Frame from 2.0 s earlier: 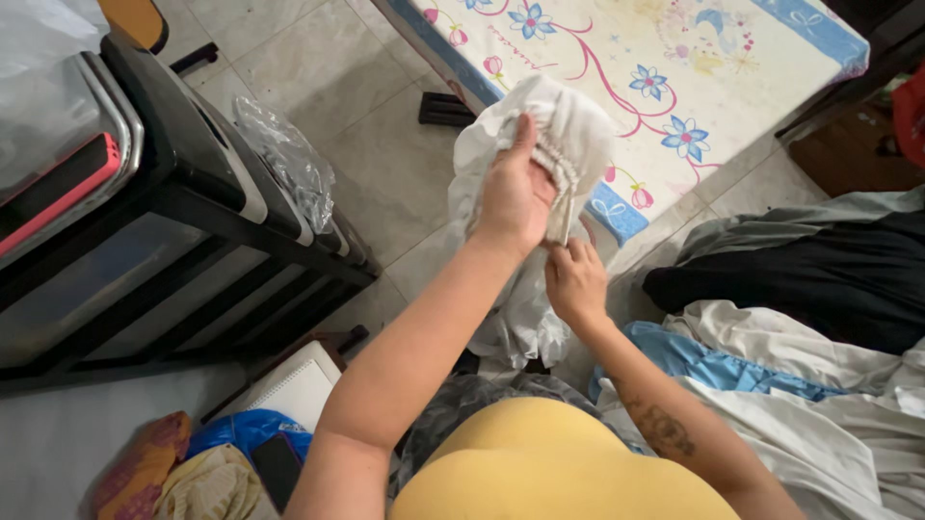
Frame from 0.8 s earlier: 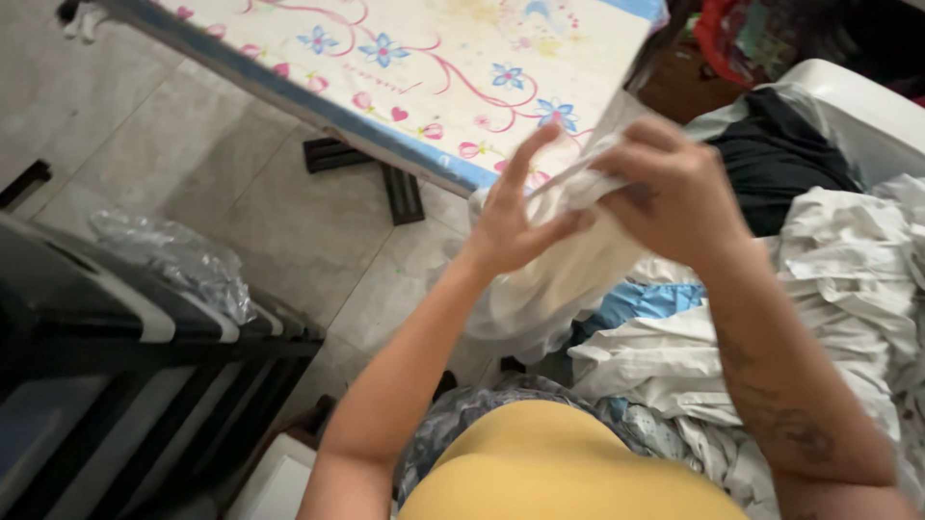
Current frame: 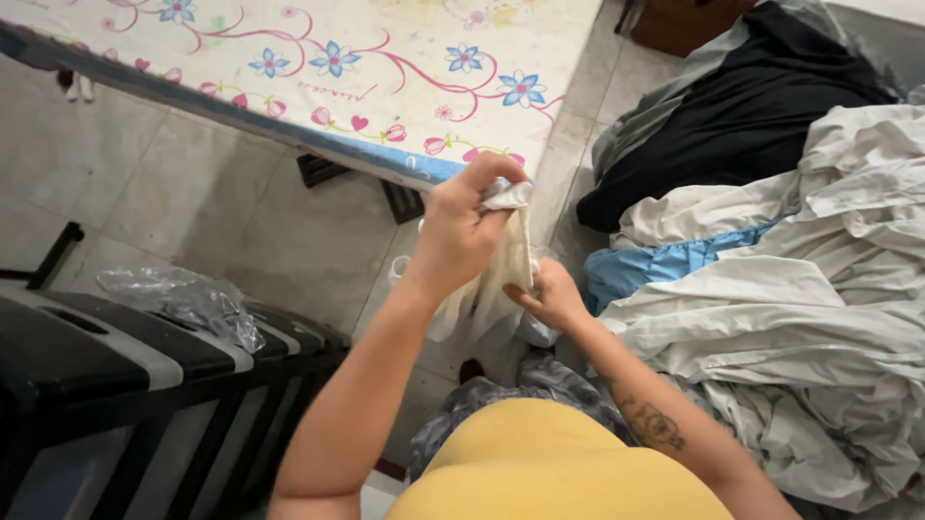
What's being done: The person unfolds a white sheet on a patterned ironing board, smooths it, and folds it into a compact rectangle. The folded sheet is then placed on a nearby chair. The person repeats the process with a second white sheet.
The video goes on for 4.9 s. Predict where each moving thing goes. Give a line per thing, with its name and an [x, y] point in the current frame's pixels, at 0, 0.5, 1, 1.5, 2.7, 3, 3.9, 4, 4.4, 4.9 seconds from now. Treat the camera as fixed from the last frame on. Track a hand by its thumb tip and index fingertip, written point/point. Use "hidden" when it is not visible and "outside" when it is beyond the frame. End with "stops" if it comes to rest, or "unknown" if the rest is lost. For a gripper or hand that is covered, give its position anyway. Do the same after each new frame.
white fitted sheet: [488, 274] [448, 295] [488, 290] [469, 290] [471, 237] [447, 127] outside outside [417, 13] outside
left hand: [506, 198]/[516, 178] [389, 231]/[384, 219] [456, 254]/[450, 243] [449, 247]/[449, 232] [238, 193]/[241, 183] [135, 71]/[112, 51] [195, 69]/[146, 62] [195, 53]/[150, 48] [173, 55]/[150, 51] [426, 19]/outside
right hand: [509, 289]/[511, 280] [534, 303]/[534, 292] [576, 270]/[570, 250] [486, 324]/[493, 311] [699, 202]/[707, 204] outside [497, 170]/[502, 165] [490, 177]/[498, 171] [505, 169]/[512, 164] [662, 63]/[671, 61]

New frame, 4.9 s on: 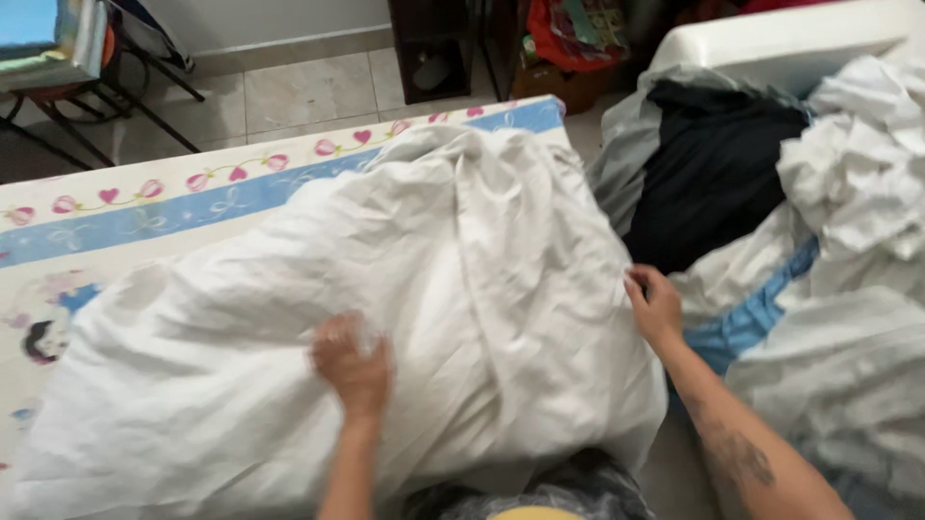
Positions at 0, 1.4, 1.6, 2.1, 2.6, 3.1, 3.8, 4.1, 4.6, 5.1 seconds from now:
white fitted sheet: [383, 318] [403, 285] [414, 294] [475, 348] [400, 382] [338, 357] [392, 318] [405, 315] [425, 273] [409, 289]
left hand: [381, 340]/[352, 321] [458, 307]/[434, 297] [504, 351]/[484, 349] [647, 274]/[620, 269] [471, 265]/[468, 255] [391, 255]/[383, 255] [396, 240]/[381, 246] [401, 250]/[378, 262] [374, 220]/[346, 230] [376, 210]/[350, 219]
right hand: [628, 280]/[632, 270] [609, 269]/[613, 262] [623, 297]/[599, 305] [652, 165]/[626, 173] [521, 214]/[518, 210] [541, 229]/[538, 242] [584, 217]/[585, 231] [611, 242]/[590, 256] [627, 145]/[619, 132] [571, 191]/[560, 175]

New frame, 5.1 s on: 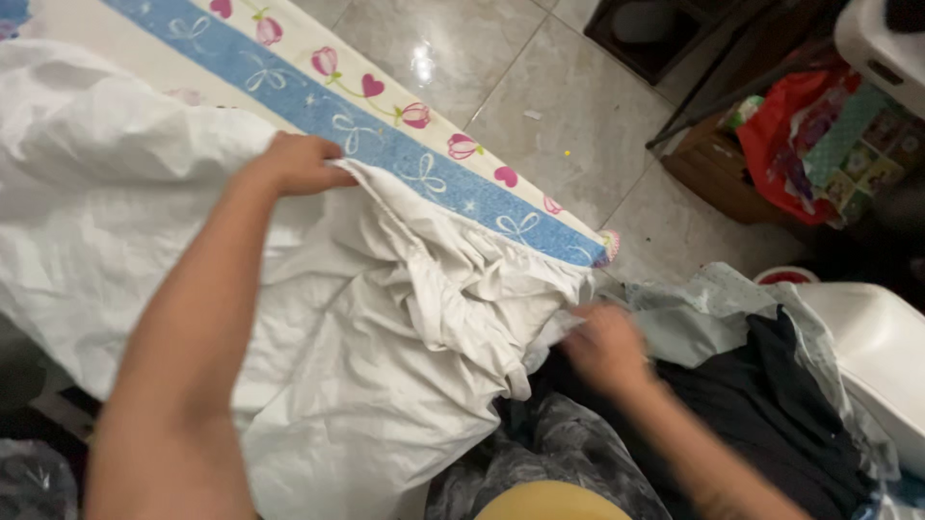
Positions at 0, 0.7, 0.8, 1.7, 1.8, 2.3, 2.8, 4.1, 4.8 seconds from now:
white fitted sheet: [303, 296] [274, 299] [272, 300] [347, 393] [368, 397] [441, 348] [444, 378] [371, 463] [351, 416]
left hand: [354, 182]/[335, 159] [381, 198]/[373, 176] [381, 192]/[370, 177] [458, 272]/[456, 244] [477, 322]/[477, 297] outside outside [559, 397]/[569, 383] [304, 358]/[288, 334]
right hand: [570, 340]/[576, 316] [522, 373]/[533, 359] [529, 378]/[539, 361] [658, 331]/[661, 333] [659, 335]/[662, 331] [684, 349]/[679, 350] [717, 341]/[715, 338] [687, 512]/[689, 472] [723, 407]/[733, 382]

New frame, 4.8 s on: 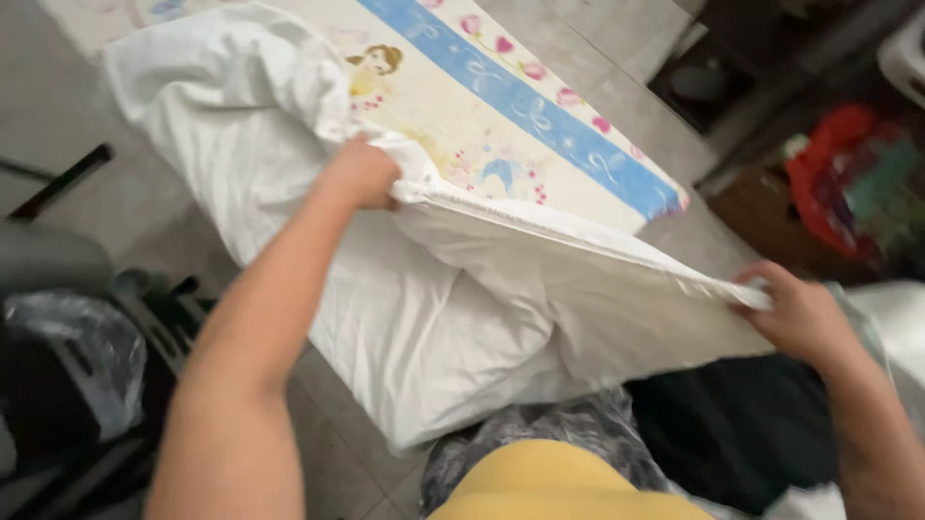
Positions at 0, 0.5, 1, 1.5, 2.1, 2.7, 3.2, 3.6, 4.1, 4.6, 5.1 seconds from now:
white fitted sheet: [419, 260] [418, 261] [358, 367] [361, 391] [377, 357] [335, 389] [277, 356] [280, 375] [298, 56] [330, 44] outside
left hand: [390, 206]/[382, 184] [363, 176]/[339, 176] [223, 363]/[204, 368] [225, 420]/[224, 412] [314, 330]/[300, 296] [247, 356]/[237, 334] [123, 242]/[113, 239] [66, 212]/[76, 217] outside outside outside
right hand: [736, 300]/[747, 281] [726, 378]/[737, 372] outside outside [442, 356]/[475, 338] [430, 426]/[440, 399] [440, 403]/[454, 406] [442, 400]/[473, 403] [488, 242]/[529, 248] [348, 173]/[370, 171] [206, 89]/[210, 112]

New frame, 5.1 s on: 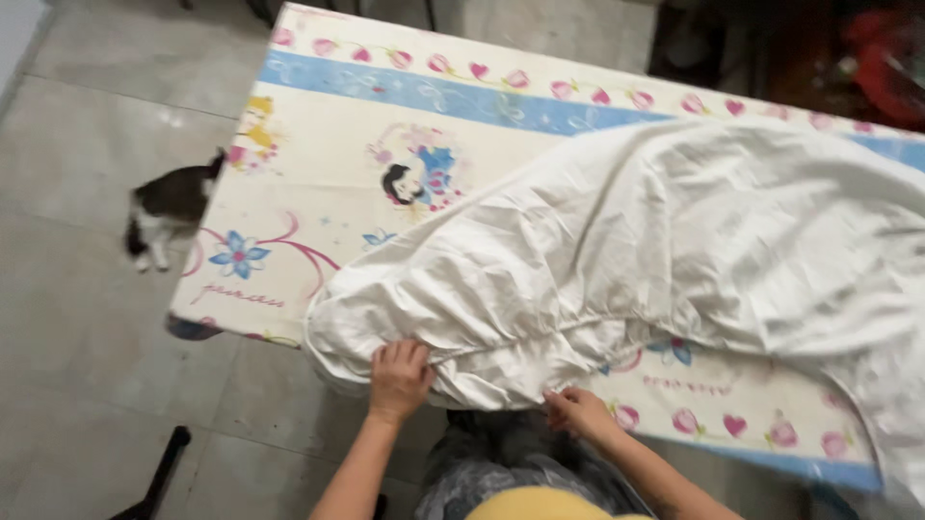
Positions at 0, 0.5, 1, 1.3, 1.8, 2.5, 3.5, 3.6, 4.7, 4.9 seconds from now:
white fitted sheet: [643, 253] [621, 240] [632, 250] [654, 261] [670, 215] [640, 195] [646, 220] [644, 206] [605, 220] [591, 219]
left hand: [430, 368]/[423, 350] [435, 420]/[427, 414] [419, 275]/[409, 245] [441, 265]/[423, 242] [426, 194]/[412, 157] [495, 97]/[514, 84] [415, 134]/[458, 102] [402, 172]/[452, 140] [425, 155]/[425, 163] [396, 119]/[394, 132]
right hand: [545, 389]/[543, 405] [536, 368]/[527, 375] [574, 391]/[558, 375] [569, 396]/[546, 379] [597, 203]/[560, 176] [518, 277]/[535, 286] [519, 223]/[535, 228] [526, 212]/[541, 217] [464, 285]/[480, 305] [439, 291]/[450, 307]

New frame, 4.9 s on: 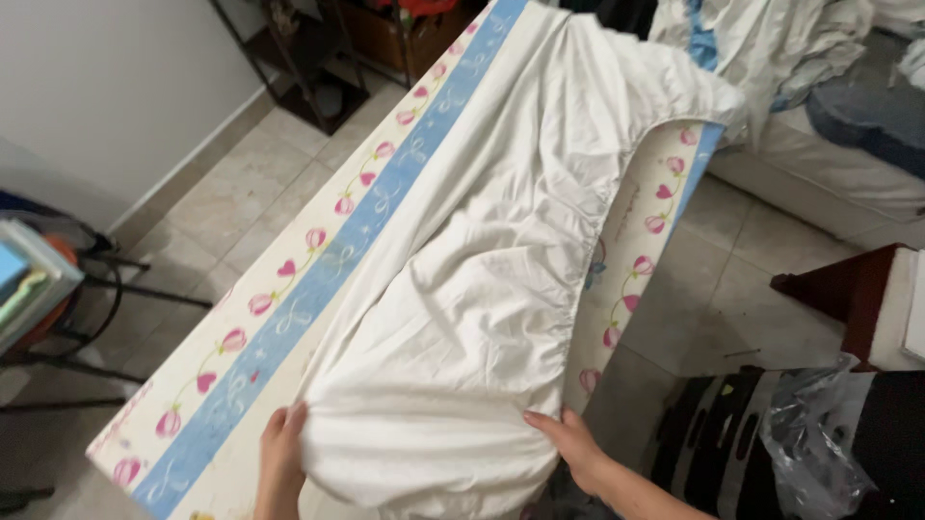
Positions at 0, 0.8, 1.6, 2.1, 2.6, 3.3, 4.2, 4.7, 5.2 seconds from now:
white fitted sheet: [499, 246] [502, 261] [493, 252] [535, 169] [540, 169] [538, 176] [546, 126] [550, 111] [558, 124]
left hand: [313, 399]/[320, 406] [344, 465]/[356, 460] [328, 489]/[336, 487] [401, 276]/[389, 263] [368, 299]/[356, 301] [352, 267]/[356, 276] [417, 183]/[418, 202] [408, 171]/[410, 181] [406, 154]/[399, 166]
right hand: [533, 411]/[537, 404] [490, 430]/[486, 434] [465, 421]/[465, 415] [554, 335]/[554, 321] [522, 330]/[529, 334] [537, 315]/[527, 315] [502, 241]/[492, 256] [561, 241]/[571, 196] [548, 225]/[549, 216]

